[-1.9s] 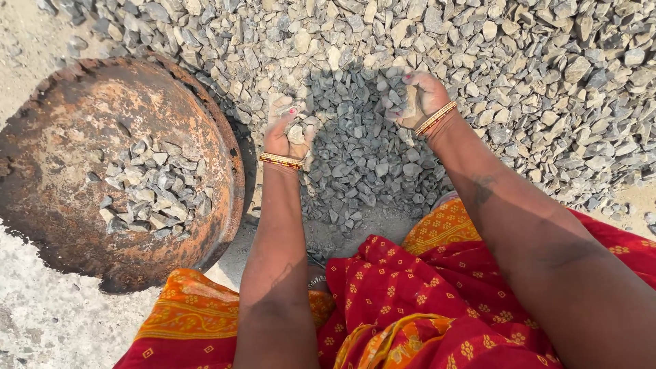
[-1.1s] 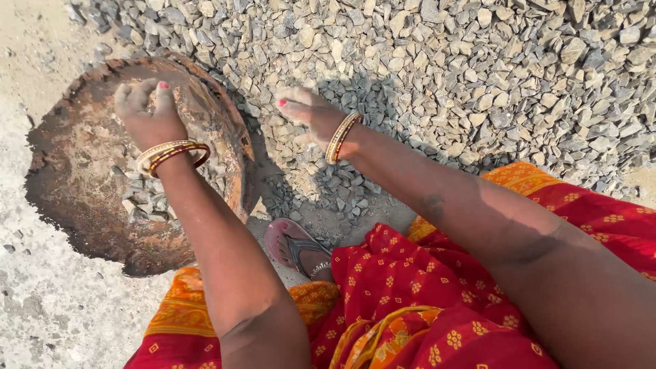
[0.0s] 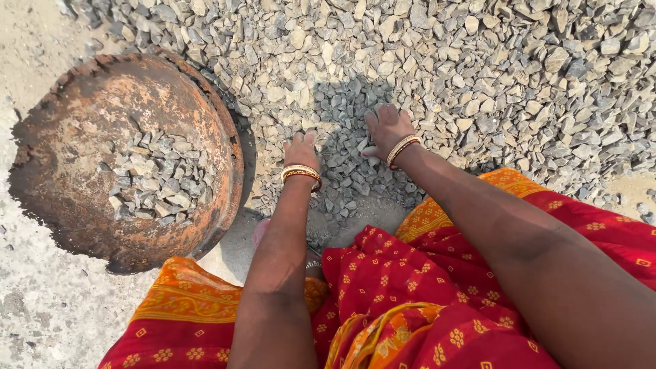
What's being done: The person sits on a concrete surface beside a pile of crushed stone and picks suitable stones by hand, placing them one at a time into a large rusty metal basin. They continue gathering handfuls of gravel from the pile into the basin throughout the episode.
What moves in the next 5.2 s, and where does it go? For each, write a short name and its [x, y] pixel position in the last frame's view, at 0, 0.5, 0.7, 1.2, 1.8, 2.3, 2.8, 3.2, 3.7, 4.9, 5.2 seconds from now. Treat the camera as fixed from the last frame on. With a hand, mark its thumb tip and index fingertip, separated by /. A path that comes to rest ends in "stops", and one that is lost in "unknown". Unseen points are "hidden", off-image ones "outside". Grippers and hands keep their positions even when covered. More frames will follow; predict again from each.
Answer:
handful of crushed stones: hidden hidden [305, 144] [294, 134] hidden hidden hidden hidden hidden hidden hidden
handful of crushed stones: hidden hidden hidden [386, 117] [187, 168] hidden hidden hidden hidden hidden hidden
left hand: [320, 159]/[313, 132] [312, 152]/[311, 137] [311, 147]/[307, 138] [280, 122]/[288, 118] [44, 140]/[43, 135] [330, 117]/[312, 113] [370, 188]/[375, 142] [372, 160]/[376, 141] [362, 168]/[369, 160] [176, 120]/[143, 112] [324, 129]/[302, 102]
right hand: [364, 156]/[371, 116] [365, 156]/[370, 121] [365, 152]/[370, 123] [384, 98]/[379, 96] [202, 128]/[211, 89] [384, 123]/[400, 101] [400, 182]/[392, 127] [395, 178]/[386, 138] [399, 178]/[387, 149] [405, 158]/[386, 144] [403, 155]/[388, 145]

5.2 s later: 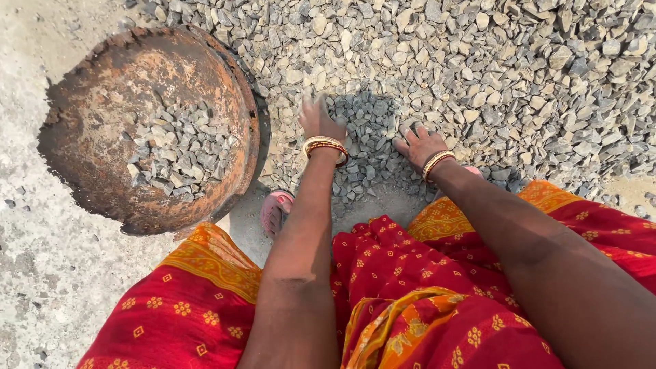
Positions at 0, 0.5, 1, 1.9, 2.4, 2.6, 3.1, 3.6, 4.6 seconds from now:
handful of crushed stones: hidden hidden hidden hidden hidden [387, 113] [373, 112] [192, 122] hidden
left hand: [336, 119]/[318, 93] [351, 155]/[354, 135] [351, 157]/[348, 138] [365, 113]/[342, 65] [375, 140]/[377, 108] [367, 135]/[373, 117] [346, 117]/[344, 107] [168, 98]/[146, 94] [379, 62]/[369, 10]
right hand: [410, 151]/[396, 141] [418, 143]/[409, 122] [347, 112]/[348, 90] [422, 111]/[437, 40] [407, 138]/[413, 89] [406, 137]/[407, 110] [394, 119]/[395, 112] [211, 113]/[224, 80] [392, 68]/[405, 5]

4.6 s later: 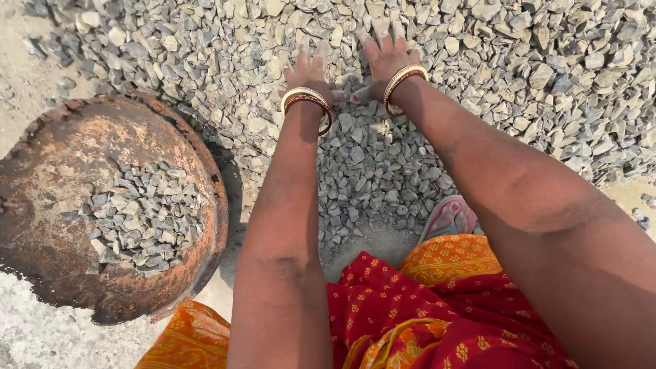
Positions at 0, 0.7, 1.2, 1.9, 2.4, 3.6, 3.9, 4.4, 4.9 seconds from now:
handful of crushed stones: hidden hidden hidden [349, 156] [177, 182] hidden hidden hidden hidden
left hand: [342, 99]/[323, 43] [351, 183]/[348, 139] [352, 189]/[337, 135] [328, 171]/[331, 156] [175, 170]/[159, 157] [356, 202]/[348, 152] [352, 213]/[347, 168] [336, 196]/[348, 173] [334, 191]/[334, 165]
right hand: [357, 105]/[361, 35] [370, 183]/[368, 135] [376, 188]/[357, 130] [374, 163]/[378, 142] [214, 197]/[204, 175] [372, 199]/[352, 143] [372, 206]/[354, 162] [371, 194]/[358, 162] [370, 181]/[366, 150]

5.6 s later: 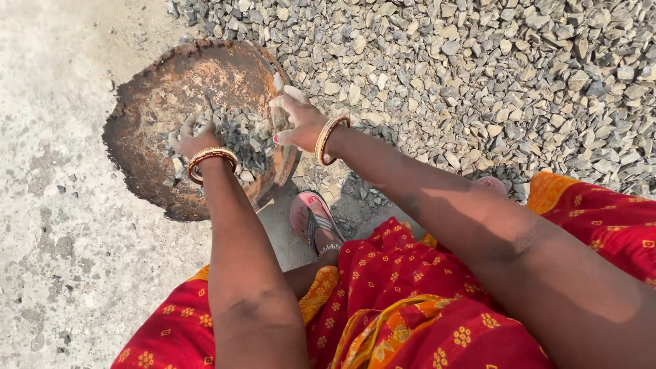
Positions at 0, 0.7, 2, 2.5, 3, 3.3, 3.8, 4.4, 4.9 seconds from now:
handful of crushed stones: hidden hidden hidden [390, 154] [253, 89] hidden hidden hidden hidden
left hand: [216, 118]/[200, 116] [396, 182]/[395, 134] [393, 177]/[399, 170] [386, 164]/[389, 156] [235, 73]/[228, 59] [250, 87]/[240, 82] [367, 114]/[350, 82] [384, 130]/[374, 90] [373, 166]/[375, 154]
right hand: [281, 142]/[275, 109] [412, 176]/[398, 120] [422, 182]/[412, 152] [399, 153]/[405, 147] [275, 99]/[266, 69] [339, 111]/[348, 92] [383, 127]/[395, 79] [381, 137]/[384, 86] [397, 167]/[387, 146]

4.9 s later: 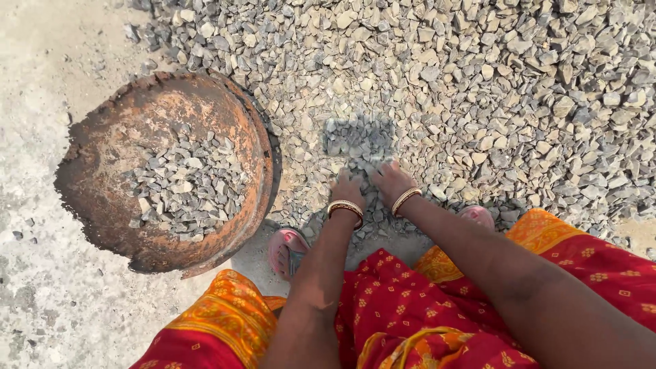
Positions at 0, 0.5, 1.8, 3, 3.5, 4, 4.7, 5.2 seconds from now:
handful of crushed stones: [365, 176] [322, 152] hidden hidden hidden hidden hidden hidden
handful of crushed stones: hidden hidden [354, 125] [217, 143] hidden hidden hidden hidden
left hand: [357, 192]/[359, 179] [315, 160]/[316, 151] [359, 145]/[337, 117] [206, 138]/[205, 126] [356, 204]/[343, 162] [355, 223]/[354, 179] [359, 212]/[360, 197] [354, 213]/[361, 202]
right hand: [382, 193]/[371, 172] [324, 155]/[320, 145] [361, 158]/[366, 112] [227, 155]/[226, 115] [393, 213]/[378, 164] [388, 226]/[361, 185] [384, 206]/[367, 190] [387, 203]/[375, 194]

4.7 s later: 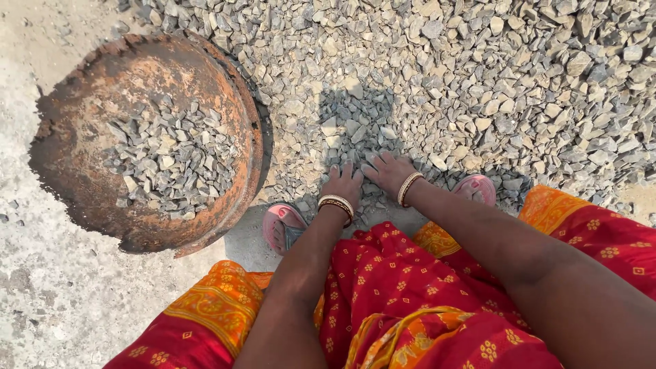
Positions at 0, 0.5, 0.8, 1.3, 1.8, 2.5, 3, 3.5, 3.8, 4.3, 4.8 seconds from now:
handful of crushed stones: hidden [364, 172] [366, 157] [199, 145] hidden hidden hidden hidden hidden hidden hidden
left hand: [356, 188]/[358, 172] [351, 189]/[359, 177] [358, 175]/[355, 157] [186, 124]/[169, 111] [345, 152]/[326, 114] [345, 167]/[326, 129] [355, 191]/[346, 144] [357, 186]/[348, 145] [356, 186]/[352, 151] [344, 177]/[347, 156] [346, 175]/[347, 155]
right hand: [383, 181]/[365, 165] [386, 178]/[373, 169] [386, 166]/[382, 159] [218, 168]/[206, 117] [367, 160]/[375, 108] [356, 187]/[345, 141] [373, 185]/[359, 146] [375, 184]/[357, 142] [374, 189]/[358, 146] [369, 171]/[356, 157] [369, 178]/[361, 160]

